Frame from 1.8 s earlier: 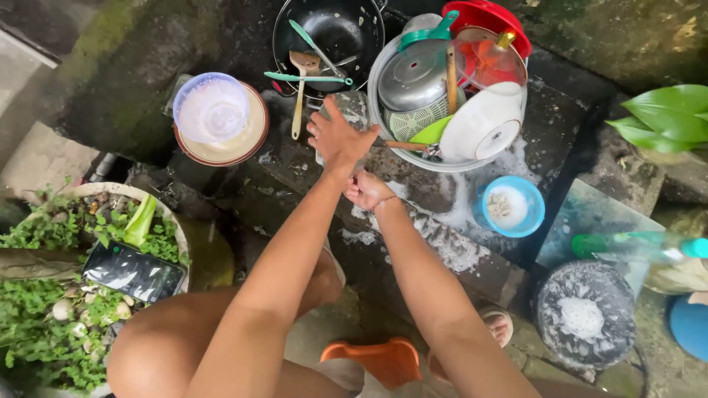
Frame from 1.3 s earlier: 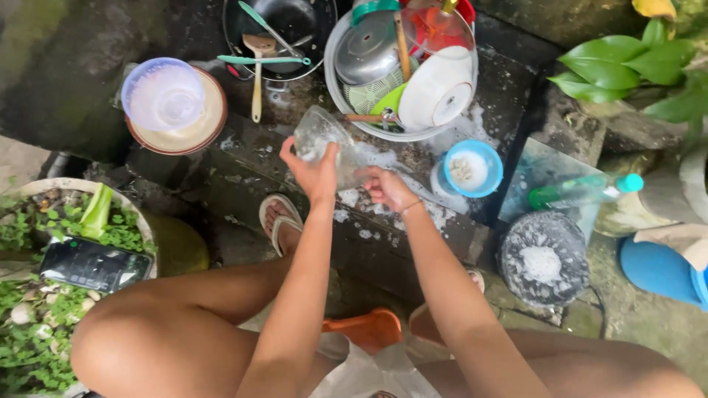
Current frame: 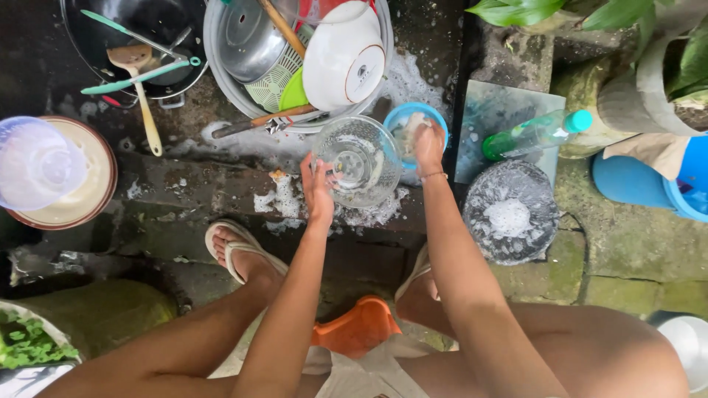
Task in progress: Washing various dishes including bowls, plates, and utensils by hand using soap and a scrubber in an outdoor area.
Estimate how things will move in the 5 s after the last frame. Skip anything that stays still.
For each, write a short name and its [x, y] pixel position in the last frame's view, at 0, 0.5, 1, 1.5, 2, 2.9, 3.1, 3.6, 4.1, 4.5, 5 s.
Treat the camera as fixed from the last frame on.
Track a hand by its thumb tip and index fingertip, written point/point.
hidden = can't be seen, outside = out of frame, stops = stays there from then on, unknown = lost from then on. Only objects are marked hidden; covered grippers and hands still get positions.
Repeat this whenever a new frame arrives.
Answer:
clear glass bowl: [355, 161] [364, 166] [349, 168] [345, 181] [360, 188] [364, 191] [344, 190] [361, 192] [352, 183] [362, 182] [353, 186]
soapy scrubbing pad: [412, 130] [369, 145] [331, 159] [320, 200] [346, 166] [341, 170] [349, 208] [334, 176] [343, 203] [359, 169] [330, 225]
left hand: [318, 161]/[312, 153] [324, 171]/[325, 160] [307, 173]/[313, 161] [302, 173]/[307, 163] [321, 171]/[326, 163] [325, 175]/[329, 164] [318, 173]/[315, 161] [332, 175]/[330, 162] [318, 169]/[315, 160] [317, 178]/[322, 167] [289, 174]/[323, 152]
right hand: [418, 129]/[416, 125] [349, 159]/[367, 136] [361, 167]/[368, 161] [318, 194]/[320, 190] [337, 161]/[363, 139] [339, 167]/[353, 146] [342, 193]/[345, 179] [340, 163]/[350, 150] [336, 197]/[344, 207] [359, 177]/[357, 156] [330, 211]/[338, 204]

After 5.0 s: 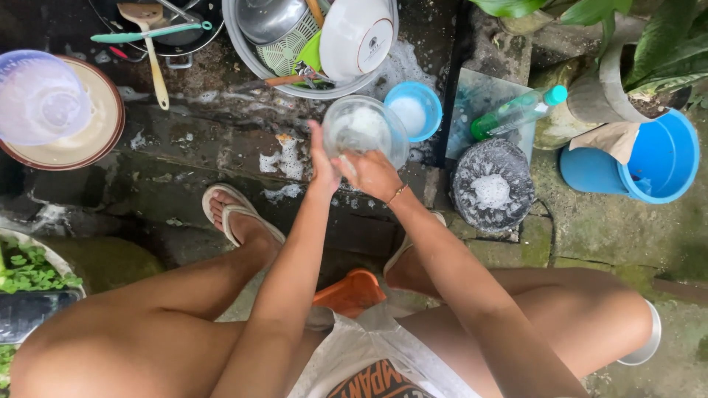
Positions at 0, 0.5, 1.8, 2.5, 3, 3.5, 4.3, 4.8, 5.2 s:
clear glass bowl: [364, 135] [374, 129] [356, 129] [322, 149] [186, 150] [162, 137] stops
soapy scrubbing pad: [345, 161] hidden [419, 135] [316, 147] [243, 156] [232, 158] [416, 119] [404, 107] [401, 111]
left hand: [309, 116]/[334, 109] [322, 122]/[341, 126] [315, 111]/[321, 141] [357, 184]/[344, 190] [224, 176]/[237, 161] [215, 175]/[203, 160] [401, 127]/[404, 113] [411, 109]/[394, 111] [412, 102]/[395, 108]
right hand: [337, 164]/[344, 160] [417, 104]/[406, 116] [399, 116]/[403, 131] [360, 132]/[364, 148] [231, 153]/[240, 156] [212, 147]/[225, 153] [433, 113]/[435, 108] [390, 115]/[392, 108] [385, 114]/[391, 114]

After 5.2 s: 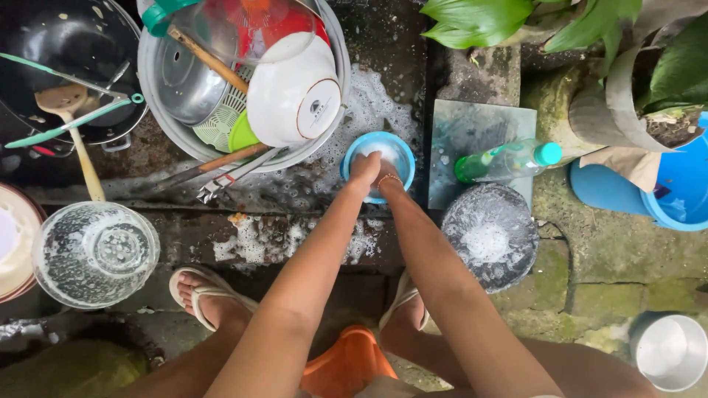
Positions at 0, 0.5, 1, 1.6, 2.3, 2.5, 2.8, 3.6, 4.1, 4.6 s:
soapy scrubbing pad: [376, 155] [369, 159] [376, 172] [376, 172] hidden hidden hidden hidden [383, 154] [362, 157]
white ceramic bowl: [293, 91] [293, 91] [293, 91] [309, 89] [332, 92] [340, 119] [334, 148] [322, 191] [312, 195] [318, 196]
left hand: [385, 148]/[370, 151] [331, 159]/[340, 163] [275, 166]/[279, 166] [277, 91]/[266, 95] [299, 90]/[296, 83] [315, 128]/[313, 122] [341, 172]/[339, 166] [303, 222]/[291, 201] [288, 200]/[272, 187] [271, 211]/[276, 192]
right hand: [361, 157]/[369, 152] [362, 161]/[369, 148] [308, 157]/[307, 149] [312, 141]/[325, 122] [338, 133]/[350, 117] [351, 141]/[356, 132] [369, 153]/[356, 154] [367, 185]/[370, 183] [370, 167]/[374, 157] [353, 159]/[350, 149]

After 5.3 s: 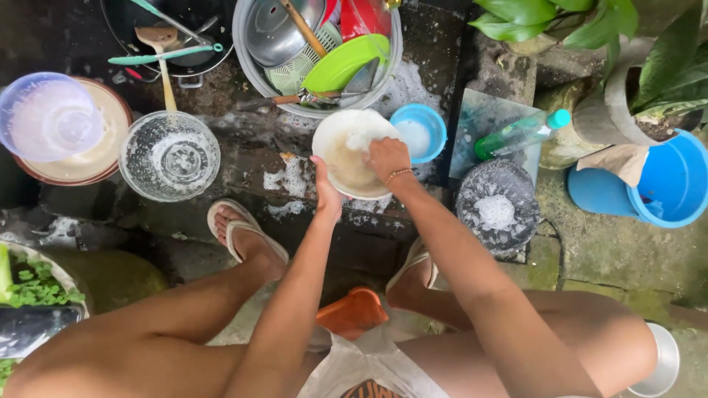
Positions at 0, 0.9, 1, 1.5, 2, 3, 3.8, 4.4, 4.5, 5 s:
soapy scrubbing pad: [363, 139] [331, 147] [323, 142] [329, 168] [326, 153] [349, 137] [333, 155] [384, 154] [397, 154] [408, 136]
white ceramic bowl: [358, 154] [371, 168] [372, 167] [348, 159] [354, 161] [350, 158] [353, 160] [348, 148] [352, 149] [357, 160]
left hand: [310, 153]/[340, 150] [319, 156]/[351, 166] [318, 154]/[348, 163] [303, 151]/[318, 149] [302, 154]/[337, 161] [297, 154]/[334, 158] [302, 149]/[340, 157] [302, 141]/[308, 146] [305, 145]/[314, 158] [336, 152]/[338, 175]
right hand: [360, 153]/[377, 154] [322, 150]/[334, 138] [323, 150]/[324, 133] [324, 172]/[341, 168] [322, 164]/[326, 148] [344, 146]/[346, 131] [320, 165]/[326, 153] [354, 136]/[366, 139] [379, 133]/[379, 138] [394, 130]/[401, 153]

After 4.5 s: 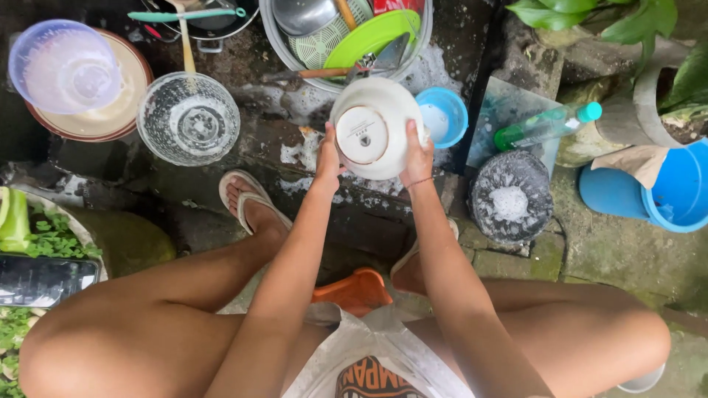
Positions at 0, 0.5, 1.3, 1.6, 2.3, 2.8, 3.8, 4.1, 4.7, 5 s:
soapy scrubbing pad: [424, 135] [432, 119] [431, 145] [432, 114] [421, 154] [392, 155] [347, 157] [364, 141] [255, 139] [256, 131]
white ceramic bowl: [376, 127] [379, 139] [375, 136] [382, 144] [367, 136] [384, 121] [364, 142] [323, 141] [193, 127] [197, 119]
left hand: [329, 119]/[334, 135] [362, 128]/[361, 152] [375, 128]/[348, 143] [396, 174]/[374, 164] [324, 127]/[342, 136] [374, 120]/[362, 124] [322, 126]/[335, 134] [277, 148]/[295, 149] [168, 162]/[167, 165] [201, 160]/[171, 156]
right hand: [407, 112]/[405, 119] [418, 112]/[422, 136] [423, 131]/[426, 149] [415, 112]/[421, 128] [402, 131]/[413, 144] [379, 133]/[384, 131] [338, 161]/[340, 163] [356, 133]/[364, 132] [240, 147]/[246, 143] [243, 135]/[249, 139]

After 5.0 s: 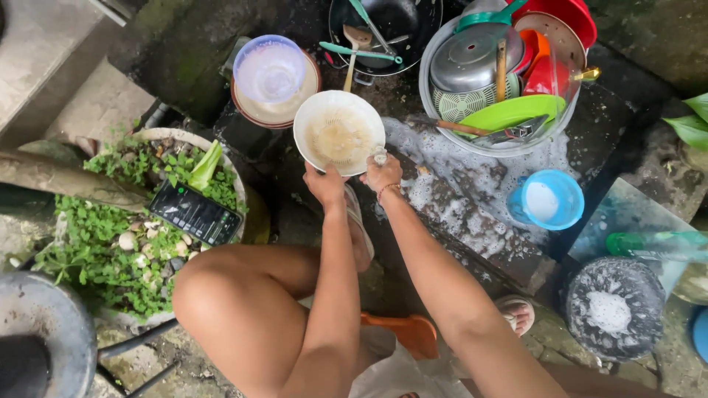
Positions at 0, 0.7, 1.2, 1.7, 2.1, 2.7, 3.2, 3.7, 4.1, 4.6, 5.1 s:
soapy scrubbing pad: [379, 157] [437, 184] [547, 224] [542, 197] [536, 192] [520, 193] [535, 203] [526, 189] hidden hidden hidden
metal tongs: [518, 132] [518, 132] [518, 132] [518, 132] [518, 132] [518, 132] [515, 139] [553, 129] [523, 168] [538, 199] [565, 196]
left hand: [329, 166]/[307, 154] [418, 178]/[408, 180] [528, 217]/[524, 213] [548, 196]/[552, 185] [564, 198]/[535, 182] [509, 159]/[518, 170] [475, 124]/[483, 136] [514, 132]/[514, 132] [536, 174]/[529, 177] [492, 250]/[469, 251] [488, 244]/[468, 248]
right hand: [368, 157]/[370, 161] [441, 180]/[444, 178] [533, 220]/[558, 223] [525, 198]/[529, 196] [513, 197]/[520, 197] [512, 198]/[519, 204] [527, 203]/[530, 200] [520, 180]/[519, 175] [513, 154]/[494, 154] [548, 171]/[522, 179] [535, 183]/[529, 200]

